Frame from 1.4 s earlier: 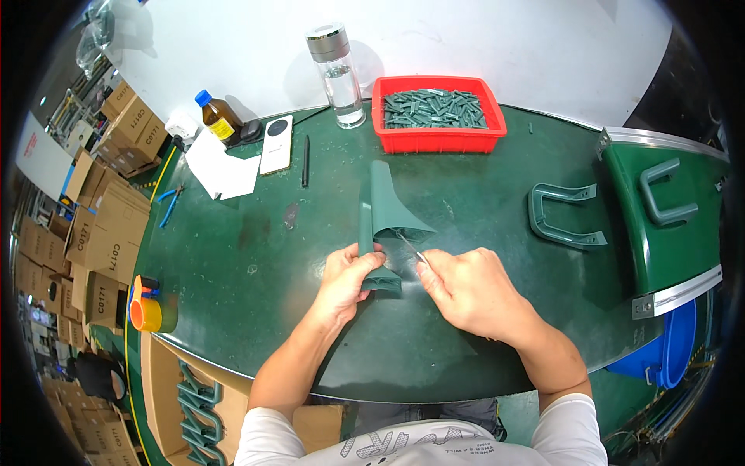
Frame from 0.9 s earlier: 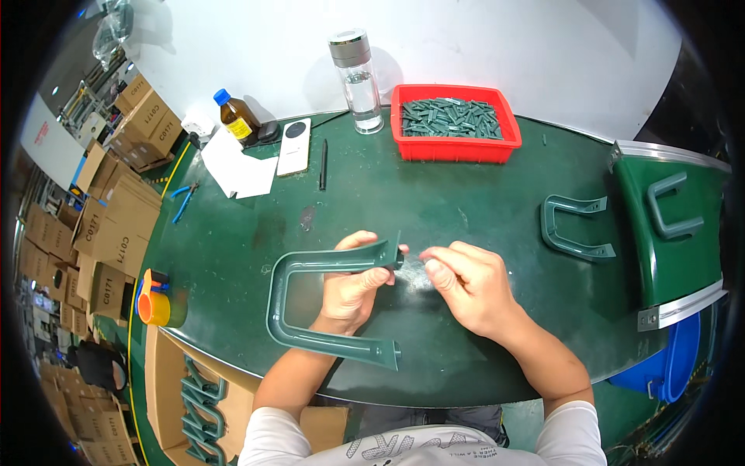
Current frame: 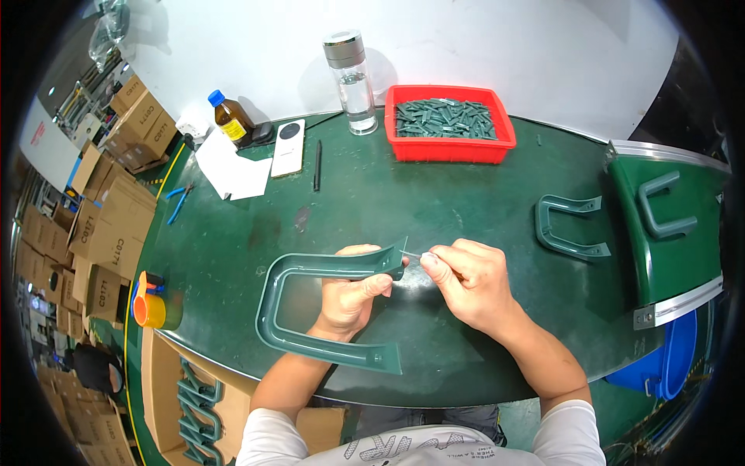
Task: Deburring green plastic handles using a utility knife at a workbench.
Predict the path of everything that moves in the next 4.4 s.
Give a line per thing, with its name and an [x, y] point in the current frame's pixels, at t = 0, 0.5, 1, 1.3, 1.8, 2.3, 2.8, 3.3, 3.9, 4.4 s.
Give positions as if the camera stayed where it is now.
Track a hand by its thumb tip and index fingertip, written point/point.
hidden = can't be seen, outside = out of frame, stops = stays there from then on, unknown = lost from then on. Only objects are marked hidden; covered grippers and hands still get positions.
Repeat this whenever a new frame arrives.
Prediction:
green U-shaped plastic handle: [270, 298] [281, 307] [280, 310] [286, 307] [305, 224] [200, 454] [239, 461] outside hidden hidden
yellow utility knife: [419, 257] [456, 297] [459, 306] [463, 306] [482, 261] [484, 253] [483, 255] [452, 281] [538, 277] [601, 266]
green U-shaped plastic handle: [544, 226] [544, 226] [544, 226] [544, 226] [544, 226] [544, 226] [544, 226] [544, 226] [504, 227] [412, 310]
green U-shaped plastic handle: [650, 211] [650, 211] [650, 211] [650, 211] [650, 211] [650, 211] [650, 211] [650, 211] [650, 211] [609, 234]
left hand: [388, 281]/[384, 249] [396, 297]/[389, 264] [394, 299]/[388, 266] [399, 297]/[393, 264] [321, 245]/[297, 237] outside outside outside [310, 289]/[308, 286] [396, 248]/[383, 228]
right hand: [425, 260]/[432, 262] [439, 243]/[432, 277] [429, 264]/[432, 299] [432, 275]/[438, 308] [471, 214]/[466, 230] [467, 211]/[457, 225] [465, 212]/[457, 227] [428, 241]/[426, 248] [494, 262]/[501, 256] [587, 241]/[589, 237]

